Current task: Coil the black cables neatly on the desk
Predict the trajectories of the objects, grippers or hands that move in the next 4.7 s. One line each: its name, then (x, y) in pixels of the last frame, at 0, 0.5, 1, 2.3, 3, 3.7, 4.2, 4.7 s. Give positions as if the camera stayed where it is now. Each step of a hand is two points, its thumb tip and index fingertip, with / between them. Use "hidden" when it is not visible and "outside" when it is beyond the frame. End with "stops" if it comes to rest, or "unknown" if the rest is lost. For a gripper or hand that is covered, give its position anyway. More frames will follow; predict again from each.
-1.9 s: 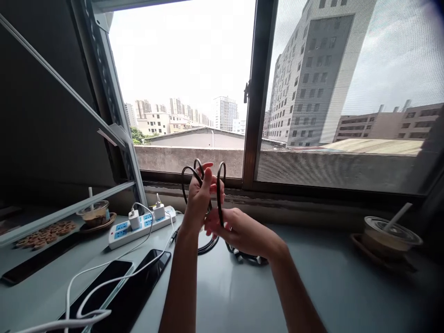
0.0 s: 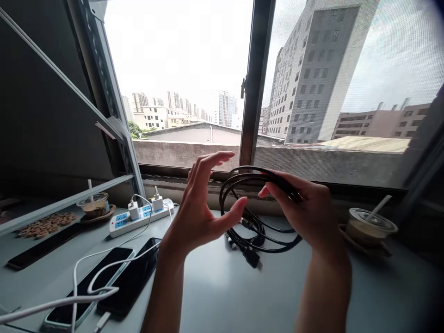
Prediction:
black cable: (260, 209) (236, 180) (263, 177) (266, 185) (239, 187) (227, 188) (236, 201) (240, 193)
left hand: (244, 202)/(240, 162) (212, 169)/(201, 195) (242, 179)/(242, 197) (253, 202)/(258, 213) (228, 169)/(230, 172) (220, 169)/(220, 170) (225, 170)/(219, 187) (225, 166)/(214, 187)
right hand: (267, 185)/(260, 172) (254, 173)/(256, 171) (285, 168)/(298, 197) (277, 173)/(265, 168) (257, 173)/(258, 170) (244, 183)/(247, 189) (255, 182)/(263, 213) (258, 180)/(253, 159)

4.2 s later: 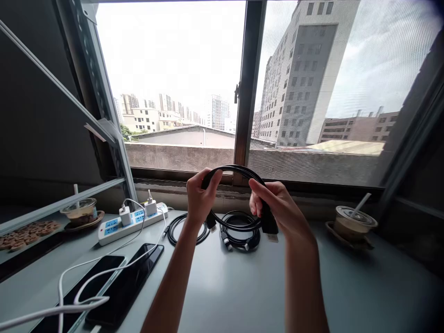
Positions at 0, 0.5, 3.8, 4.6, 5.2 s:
black cable: (236, 198) (236, 192) (242, 230) stops
right hand: (251, 182)/(258, 211) (253, 181)/(247, 161) (226, 285)/(223, 288) (223, 279)/(221, 285) (231, 271)/(233, 277)

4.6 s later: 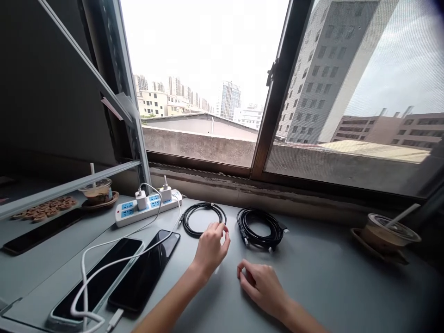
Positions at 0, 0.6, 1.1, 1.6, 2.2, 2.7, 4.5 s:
black cable: (203, 220) (203, 220) (203, 220) (203, 220) (203, 220) (206, 217) (255, 178)
left hand: (227, 232)/(229, 236) (251, 263)/(248, 273) (255, 298)/(246, 312) (258, 296)/(252, 307) (228, 234)/(222, 250) (221, 232)/(212, 230) unknown
right hand: (243, 275)/(240, 280) (251, 267)/(252, 273) (251, 275)/(252, 274) (250, 274)/(253, 274) (247, 264)/(253, 273) (247, 264)/(252, 271) (416, 168)/(393, 156)

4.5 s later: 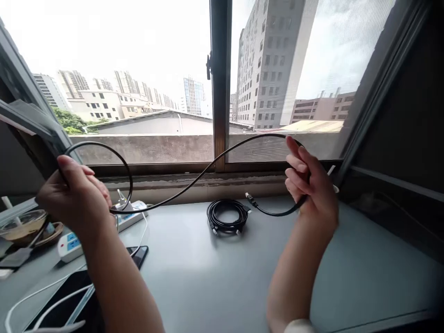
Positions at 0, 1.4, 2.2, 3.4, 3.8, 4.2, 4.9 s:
black cable: (198, 178) (200, 162) (227, 191) (216, 174) (207, 153) (233, 152) (217, 148)
right hand: (298, 148)/(288, 140) (254, 147)/(245, 142) (233, 166)/(233, 145) (232, 157)/(233, 166) (229, 160)/(225, 158) (248, 157)/(253, 159) (236, 157)/(236, 162)

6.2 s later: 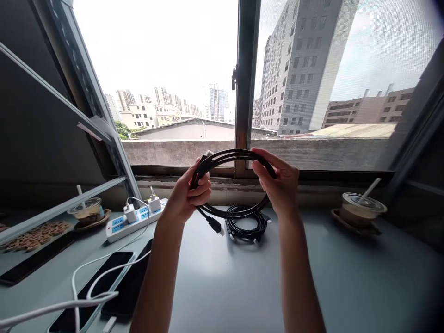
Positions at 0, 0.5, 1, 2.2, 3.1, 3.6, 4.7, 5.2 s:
black cable: (234, 184) (240, 200) (242, 209) (227, 210) (250, 201) (248, 218) (247, 222) (240, 221)
left hand: (199, 157)/(199, 187) (221, 167)/(222, 191) (232, 198)/(227, 207) (225, 175)/(206, 202) (234, 189)/(234, 192) (231, 212)/(234, 203) (254, 239)/(246, 235) (246, 236)/(244, 229)
right hand: (253, 164)/(252, 151) (245, 169)/(241, 164) (248, 182)/(240, 176) (238, 179)/(226, 170) (256, 182)/(256, 177) (253, 210)/(250, 203) (258, 209)/(257, 206) (263, 207)/(260, 208)

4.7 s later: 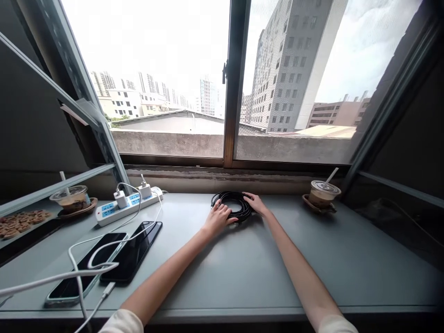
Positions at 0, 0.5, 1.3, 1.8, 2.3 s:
left hand: (238, 219)/(231, 216) (231, 216)/(229, 212) (200, 203)/(201, 208) (203, 210)/(202, 218) (204, 206)/(204, 215)
right hand: (243, 195)/(242, 193) (247, 194)/(244, 195) (254, 205)/(253, 205) stops

